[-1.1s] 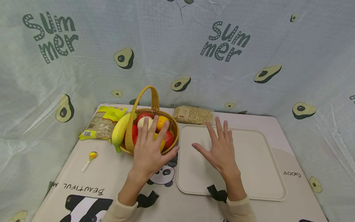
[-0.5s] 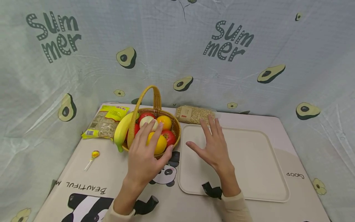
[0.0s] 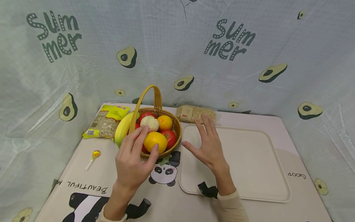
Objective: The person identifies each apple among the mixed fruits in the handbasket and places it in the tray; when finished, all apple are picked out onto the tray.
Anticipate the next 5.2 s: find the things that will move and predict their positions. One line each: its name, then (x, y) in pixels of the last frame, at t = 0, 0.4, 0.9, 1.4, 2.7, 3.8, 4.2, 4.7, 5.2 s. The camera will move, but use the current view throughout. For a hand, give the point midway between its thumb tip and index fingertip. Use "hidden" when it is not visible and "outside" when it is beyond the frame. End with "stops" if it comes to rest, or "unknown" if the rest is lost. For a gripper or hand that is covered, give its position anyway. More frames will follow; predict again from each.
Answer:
large yellow orange: (156, 142) (156, 142) (156, 142) (156, 142) (155, 143) (163, 132) (167, 123) (164, 112) (160, 109)
left hand: (150, 136) (133, 142) (130, 148) (135, 152) stops
right hand: (187, 131) (184, 132) (179, 133) (172, 136) (154, 144) (162, 132) (166, 123) (162, 112) (158, 108)

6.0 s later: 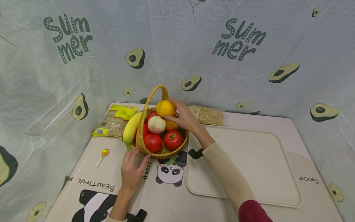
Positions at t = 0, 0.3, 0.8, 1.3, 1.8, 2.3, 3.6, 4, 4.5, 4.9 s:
red apple: (174, 140) (174, 140) (174, 140) (174, 140) (173, 139) (171, 140) (172, 137) (175, 136) (180, 134) (187, 131)
right hand: (166, 108) (169, 109) (170, 121) (171, 132) (170, 137) (168, 139) (167, 135) (171, 134) (176, 133) (183, 130)

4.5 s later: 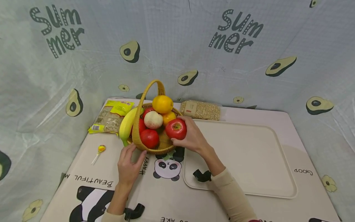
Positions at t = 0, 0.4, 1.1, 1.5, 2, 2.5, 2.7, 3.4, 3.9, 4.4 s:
red apple: (176, 129) (184, 126) (196, 122) (198, 122) (198, 125) stops
right hand: (173, 129) (180, 125) (193, 120) (195, 121) (195, 123) (195, 123) (195, 123) (196, 121) (195, 117) (189, 117)

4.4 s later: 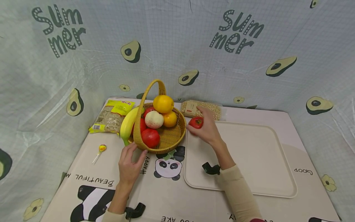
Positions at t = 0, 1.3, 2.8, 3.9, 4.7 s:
red apple: (150, 138) (150, 138) (149, 138) (154, 139) (158, 138)
right hand: (190, 116) (156, 132) (145, 142) (148, 142) (156, 136)

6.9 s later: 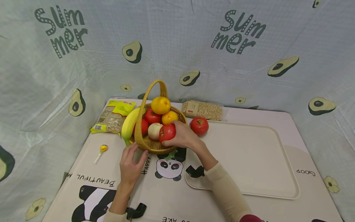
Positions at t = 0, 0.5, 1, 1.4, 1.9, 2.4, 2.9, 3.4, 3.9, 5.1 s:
red apple: (168, 133) (173, 131) (182, 130) (192, 127) (210, 123) (218, 123) (223, 125) (223, 128) stops
right hand: (164, 133) (167, 129) (178, 129) (187, 125) (204, 120) (214, 119) (220, 121) (219, 124) (220, 124) (220, 118)

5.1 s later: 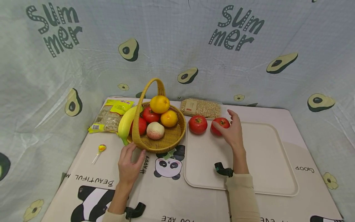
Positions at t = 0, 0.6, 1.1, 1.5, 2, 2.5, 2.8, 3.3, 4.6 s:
right hand: (219, 116) (208, 111) (194, 109) (183, 107) (171, 107) (163, 108) (160, 106) (157, 104) (160, 105)

